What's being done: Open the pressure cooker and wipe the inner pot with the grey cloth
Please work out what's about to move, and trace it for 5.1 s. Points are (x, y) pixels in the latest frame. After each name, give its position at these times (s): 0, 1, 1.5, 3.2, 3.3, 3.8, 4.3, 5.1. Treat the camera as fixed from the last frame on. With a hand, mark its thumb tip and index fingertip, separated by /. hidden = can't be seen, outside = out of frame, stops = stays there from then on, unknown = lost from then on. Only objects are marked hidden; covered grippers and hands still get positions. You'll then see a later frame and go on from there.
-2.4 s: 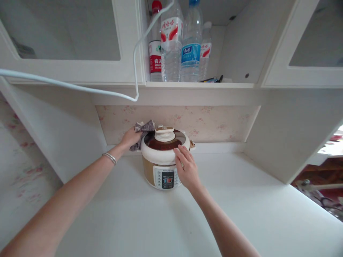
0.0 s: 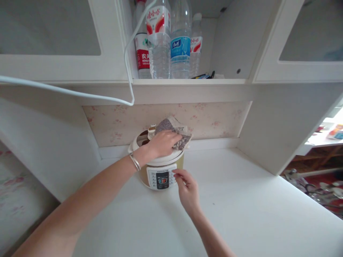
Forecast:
grey patterned cloth: (176, 131) (191, 161) (253, 205) (262, 213) stops
gold and white pressure cooker: (160, 171) (160, 171) hidden hidden (214, 162) stops
brown and white cooker lid: (150, 138) (150, 138) (150, 138) hidden (217, 138) stops
left hand: (172, 145)/(182, 141) (131, 173)/(133, 166) unknown
right hand: (179, 176)/(174, 173) (207, 178)/(197, 163) (285, 236)/(261, 210) (213, 182)/(210, 172) (204, 188)/(201, 181) (150, 215)/(149, 219) (154, 220)/(152, 227) (156, 218)/(153, 225)

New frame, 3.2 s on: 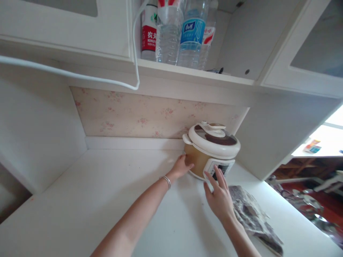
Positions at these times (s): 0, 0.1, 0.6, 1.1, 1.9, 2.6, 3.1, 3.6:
right hand: (206, 183)/(203, 173) (196, 189)/(193, 181) (136, 213)/(134, 218) (139, 219)/(137, 226) (142, 217)/(138, 224) (142, 216)/(138, 222) stops

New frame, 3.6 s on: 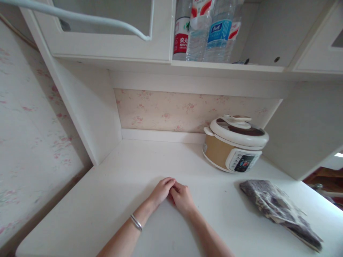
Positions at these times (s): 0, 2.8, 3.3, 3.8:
gold and white pressure cooker: (232, 152) (224, 158) (212, 158) (177, 154)
brown and white cooker lid: (238, 129) (231, 131) (218, 131) (180, 126)
left hand: (175, 180)/(178, 185) (202, 124)/(203, 131) (192, 126)/(191, 131) (160, 125)/(159, 129)
right hand: (172, 189)/(167, 191) (260, 143)/(258, 143) (244, 140)/(243, 141) (205, 132)/(205, 133)

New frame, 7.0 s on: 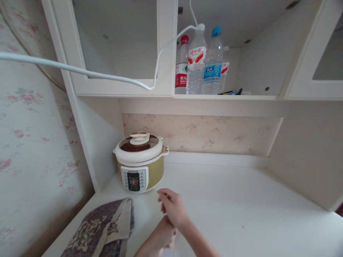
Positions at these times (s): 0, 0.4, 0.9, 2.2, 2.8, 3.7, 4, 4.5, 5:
left hand: (182, 226)/(182, 231) (181, 218)/(177, 226) stops
right hand: (161, 195)/(156, 194) (195, 210)/(191, 210) (193, 210)/(188, 210) (191, 213)/(186, 213) stops

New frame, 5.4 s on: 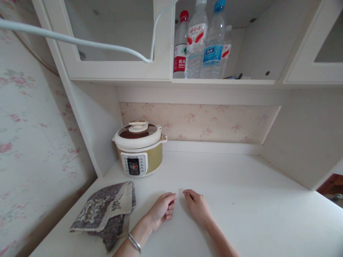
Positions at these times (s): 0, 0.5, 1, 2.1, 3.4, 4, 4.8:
gold and white pressure cooker: (140, 158) (140, 158) (140, 158) (140, 158) (140, 158) (140, 158) (147, 158)
brown and white cooker lid: (138, 133) (138, 133) (138, 133) (138, 133) (138, 133) (138, 133) (146, 132)
left hand: (177, 195)/(174, 202) (177, 195)/(174, 202) (177, 195)/(174, 202) (176, 195)/(174, 202) (176, 195)/(173, 202) (174, 193)/(170, 199) (171, 189)/(168, 196)
right hand: (187, 193)/(182, 194) (186, 194)/(182, 194) (185, 197)/(180, 196) (185, 197)/(180, 196) (181, 191)/(176, 193) (167, 133)/(165, 138) (170, 137)/(172, 141)

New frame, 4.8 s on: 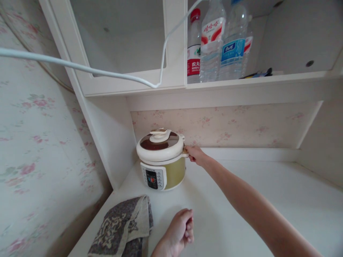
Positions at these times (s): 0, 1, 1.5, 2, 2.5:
gold and white pressure cooker: (162, 171) (204, 174) stops
brown and white cooker lid: (160, 143) (204, 143) (204, 143) (201, 144) (201, 144)
right hand: (185, 147)/(188, 151) (229, 143)/(232, 149) (213, 130)/(217, 132) (187, 130)/(195, 129) (191, 131)/(194, 132)

